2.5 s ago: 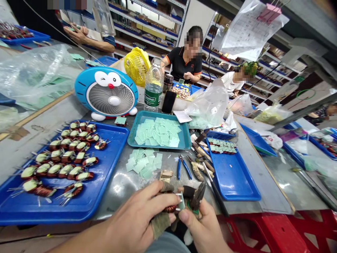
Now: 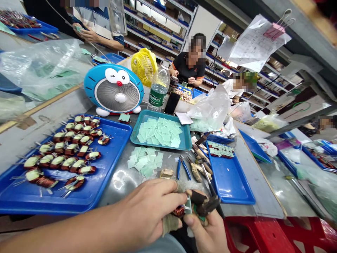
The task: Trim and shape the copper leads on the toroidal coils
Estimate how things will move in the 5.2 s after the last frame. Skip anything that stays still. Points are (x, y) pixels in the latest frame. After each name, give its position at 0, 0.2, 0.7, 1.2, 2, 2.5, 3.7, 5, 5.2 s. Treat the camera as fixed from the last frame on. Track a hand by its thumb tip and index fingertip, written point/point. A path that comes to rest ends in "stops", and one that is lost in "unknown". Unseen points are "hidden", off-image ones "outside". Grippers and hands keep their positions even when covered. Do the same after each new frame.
copper toroidal coil with green base plate: (180, 208) (178, 203) (174, 200) (174, 195) (159, 177) (159, 175) (162, 179) (157, 175) (156, 173)
pliers with tape-wrapped handles: (204, 208) (207, 215) (198, 211) (196, 205) (180, 218) (183, 203) (173, 194) (174, 188) (185, 196)
left hand: (183, 225)/(187, 205) (183, 225)/(185, 191) (179, 194)/(173, 208) (180, 193)/(174, 206) (159, 175)/(162, 182) (161, 176)/(162, 181) (165, 177)/(163, 185) (157, 166)/(157, 178) (158, 174)/(160, 163)
right hand: (188, 216)/(189, 196) (187, 216)/(189, 195) (182, 213)/(183, 194) (178, 210)/(179, 196) (188, 217)/(169, 206) (173, 216)/(173, 197) (166, 213)/(165, 198) (173, 192)/(173, 178) (177, 200)/(178, 186)

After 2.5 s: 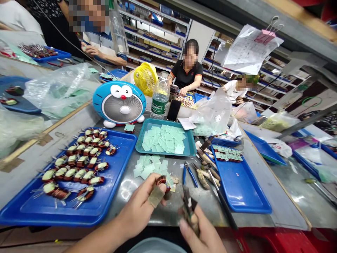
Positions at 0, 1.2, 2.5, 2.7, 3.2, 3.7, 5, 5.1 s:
copper toroidal coil with green base plate: (163, 184) (166, 188) (161, 184) (160, 182) (169, 192) (173, 195) (175, 188) (174, 189)
pliers with tape-wrapped handles: (190, 213) (179, 204) (180, 197) (192, 205) (188, 210) (191, 204) (187, 203) (188, 205)
left hand: (165, 186)/(167, 190) (169, 186)/(168, 195) (160, 175)/(162, 187) (161, 184)/(164, 172) (169, 203)/(171, 182) (174, 208)/(175, 186) (180, 185)/(175, 197) (179, 186)/(176, 197)
right hand: (180, 227)/(179, 206) (173, 223)/(171, 208) (179, 201)/(178, 186) (183, 210)/(184, 195) (186, 217)/(182, 194) (190, 207)/(186, 186) (181, 216)/(182, 211) (180, 220)/(182, 215)

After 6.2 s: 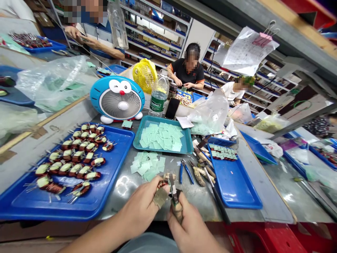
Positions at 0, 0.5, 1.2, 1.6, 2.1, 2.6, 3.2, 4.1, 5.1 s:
copper toroidal coil with green base plate: (164, 186) (165, 185) (164, 180) (163, 179) (161, 171) (155, 169) (162, 175) (164, 188) (167, 187)
pliers with tape-wrapped handles: (175, 201) (179, 200) (177, 198) (177, 197) (190, 191) (184, 205) (180, 195) (190, 201) (192, 200)
left hand: (169, 187)/(166, 197) (169, 186)/(166, 195) (168, 180)/(165, 189) (168, 179)/(165, 188) (160, 163)/(165, 169) (154, 165)/(162, 168) (168, 183)/(159, 176) (172, 195)/(171, 198) (175, 195)/(171, 200)
right hand: (169, 217)/(169, 209) (171, 214)/(171, 207) (173, 210)/(172, 206) (175, 208)/(174, 204) (182, 197)/(188, 203) (176, 213)/(180, 215) (177, 203)/(179, 201) (196, 212)/(198, 218) (202, 206)/(198, 208)

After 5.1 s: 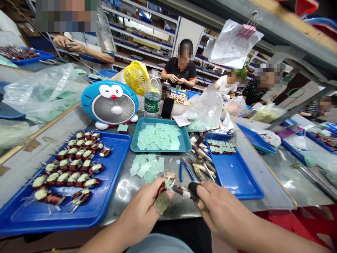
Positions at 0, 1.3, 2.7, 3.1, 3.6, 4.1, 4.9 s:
copper toroidal coil with green base plate: (165, 187) (166, 183) (166, 196) (168, 195) (164, 189) (171, 190) (158, 177)
pliers with tape-wrapped handles: (192, 197) (188, 202) (189, 198) (192, 198) (200, 198) (190, 197) (190, 200)
left hand: (173, 194)/(170, 199) (173, 192)/(165, 173) (176, 206)/(175, 200) (178, 206)/(173, 203) (176, 212)/(171, 189) (178, 203)/(178, 179) (156, 165)/(163, 162)
right hand: (202, 201)/(198, 204) (186, 212)/(189, 213) (200, 203)/(195, 206) (204, 201)/(202, 205) (197, 210)/(196, 208) (195, 202)/(187, 185) (184, 207)/(184, 198)

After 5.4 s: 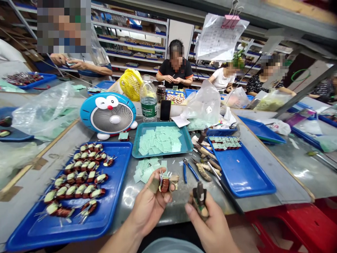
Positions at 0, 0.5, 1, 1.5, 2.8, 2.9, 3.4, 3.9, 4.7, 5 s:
copper toroidal coil with green base plate: (164, 185) (178, 191) (177, 183) (168, 183) (174, 174) stops
pliers with tape-wrapped handles: (200, 200) (195, 195) (194, 186) (203, 193) (211, 196) stops
small yellow-faced mallet with black grip: (224, 187) (224, 187) (224, 187) (224, 187) (220, 179) (220, 180) (226, 199) (199, 200) (206, 202) (197, 202)
left hand: (160, 174)/(166, 170) (176, 199)/(175, 181) (176, 188)/(172, 173) (174, 190)/(166, 174) (181, 179)/(176, 176) (179, 182)/(176, 175) (180, 181)/(178, 176) (178, 180)/(177, 178) (177, 178)/(175, 176) (173, 178)/(175, 176)
right hand: (189, 206)/(189, 197) (183, 202)/(182, 185) (181, 192)/(181, 176) (200, 198)/(204, 198) (218, 180)/(219, 184) (219, 181)/(218, 183) (221, 192)/(217, 195) (201, 205)/(195, 190) (208, 210)/(195, 188) (208, 212)/(192, 193)

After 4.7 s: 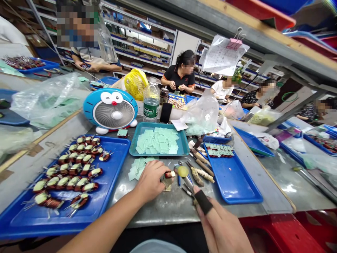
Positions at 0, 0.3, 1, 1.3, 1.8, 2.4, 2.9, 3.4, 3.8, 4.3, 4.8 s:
copper toroidal coil with green base plate: (169, 175) (168, 176) (171, 160) (184, 163) (183, 167) (184, 167) (181, 166) (179, 173) (174, 175) (180, 179) (181, 182)
small yellow-faced mallet with black grip: (200, 200) (191, 200) (212, 185) (218, 193) stops
left hand: (172, 178)/(170, 176) (169, 178)/(171, 176) (177, 162)/(172, 162) (189, 160)/(180, 165) (181, 161)/(181, 158) (183, 159)/(184, 158) (187, 174)/(180, 159) (176, 175)/(175, 169) (173, 166)/(173, 164) (178, 182)/(176, 172) (179, 183)/(178, 173)
right hand: (200, 209)/(190, 187) (200, 212)/(187, 193) (208, 181)/(211, 190) (185, 179)/(183, 165) (183, 179)/(189, 167) (185, 179)/(196, 168) (185, 179)/(190, 170) (182, 179)/(184, 171) (175, 185)/(181, 166) (180, 189)/(186, 172) (180, 191)/(185, 174)

